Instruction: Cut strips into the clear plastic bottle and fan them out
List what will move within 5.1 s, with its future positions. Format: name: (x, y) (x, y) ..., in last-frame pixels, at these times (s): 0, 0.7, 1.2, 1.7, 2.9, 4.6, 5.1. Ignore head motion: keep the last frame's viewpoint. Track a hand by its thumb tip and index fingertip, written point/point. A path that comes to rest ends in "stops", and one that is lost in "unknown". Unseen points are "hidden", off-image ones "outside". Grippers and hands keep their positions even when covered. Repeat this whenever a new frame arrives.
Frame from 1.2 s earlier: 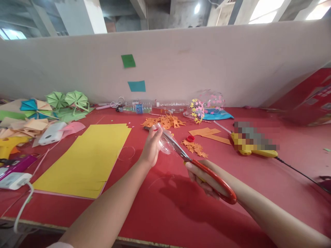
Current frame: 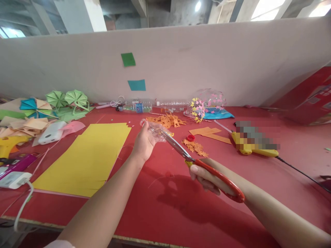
clear plastic bottle top: (155, 131) (155, 131) (155, 130) (157, 132) (162, 136) hidden (147, 129)
left hand: (146, 119)/(155, 125) (145, 119)/(153, 125) (146, 118)/(153, 125) (151, 121)/(156, 124) (157, 124)/(157, 120) unknown
right hand: (188, 165)/(197, 180) (184, 167)/(197, 179) (180, 166)/(198, 180) (181, 165)/(195, 180) (179, 166)/(196, 178) (180, 164)/(197, 178) (182, 167)/(201, 174)

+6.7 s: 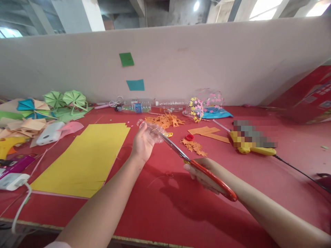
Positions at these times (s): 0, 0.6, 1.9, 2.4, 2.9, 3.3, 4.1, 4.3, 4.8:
clear plastic bottle top: (153, 131) (155, 131) (159, 134) (163, 137) (163, 137) (165, 139) (162, 137) (156, 133) (145, 129)
left hand: (147, 122)/(151, 126) (151, 122)/(154, 125) (153, 123)/(156, 122) (157, 126)/(157, 120) (157, 126)/(155, 119) (160, 127)/(162, 124) (158, 127)/(159, 123) (150, 121)/(154, 124) (139, 121)/(146, 124)
right hand: (178, 166)/(196, 177) (180, 166)/(191, 179) (179, 165)/(194, 179) (179, 164)/(194, 178) (180, 164)/(193, 178) (181, 162)/(192, 178) (178, 164)/(196, 178) (180, 164)/(194, 178) (181, 174)/(201, 176)

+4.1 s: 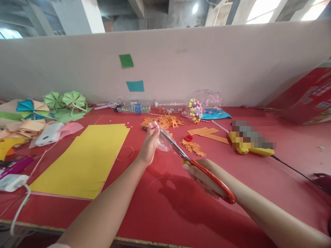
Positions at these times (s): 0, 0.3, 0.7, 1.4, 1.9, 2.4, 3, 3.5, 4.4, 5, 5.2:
clear plastic bottle top: (162, 138) (156, 133) (145, 130) (153, 131) (153, 132) (151, 132) (155, 132) (159, 135) (161, 137) (164, 140) (164, 141)
left hand: (158, 128)/(158, 123) (149, 122)/(153, 125) (139, 122)/(145, 124) (146, 123)/(152, 127) (146, 123)/(152, 127) (145, 123)/(150, 126) (150, 125)/(152, 126) (155, 126)/(155, 126) (155, 126)/(157, 121) (161, 129)/(164, 128) (160, 129)/(162, 128)
right hand: (177, 165)/(195, 179) (180, 164)/(193, 178) (180, 175)/(200, 177) (183, 166)/(193, 180) (181, 164)/(193, 180) (179, 164)/(194, 180) (178, 166)/(194, 180) unknown

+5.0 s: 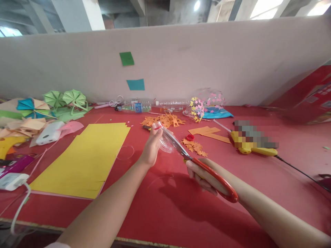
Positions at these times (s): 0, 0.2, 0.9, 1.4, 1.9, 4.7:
clear plastic bottle top: (165, 139) (165, 140) (157, 133) (146, 128) (153, 131) hidden
left hand: (162, 128)/(164, 127) (161, 128)/(163, 127) (151, 123)/(155, 124) (139, 119)/(146, 122) (146, 121)/(151, 125) unknown
right hand: (183, 161)/(194, 177) (181, 161)/(196, 178) (181, 164)/(195, 177) (182, 169)/(201, 175) (180, 167)/(196, 178) (181, 165)/(193, 178)

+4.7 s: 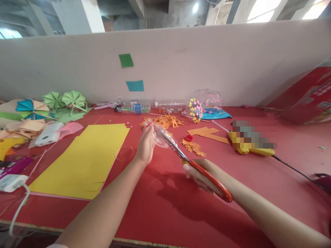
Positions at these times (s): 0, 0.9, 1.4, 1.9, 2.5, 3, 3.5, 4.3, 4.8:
clear plastic bottle top: hidden (162, 136) (165, 140) (163, 139) (146, 130) (152, 131) (154, 132) (156, 132) (157, 134)

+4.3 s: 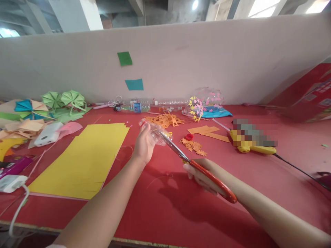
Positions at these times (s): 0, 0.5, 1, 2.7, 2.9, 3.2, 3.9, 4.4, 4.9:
clear plastic bottle top: (156, 132) (157, 133) (159, 134) (163, 137) (163, 137) (147, 128) (150, 130) stops
left hand: (150, 122)/(151, 124) (152, 123)/(153, 124) (153, 123)/(154, 124) (157, 128)/(153, 121) (158, 127)/(157, 121) (141, 120)/(148, 124) (143, 121)/(150, 126) stops

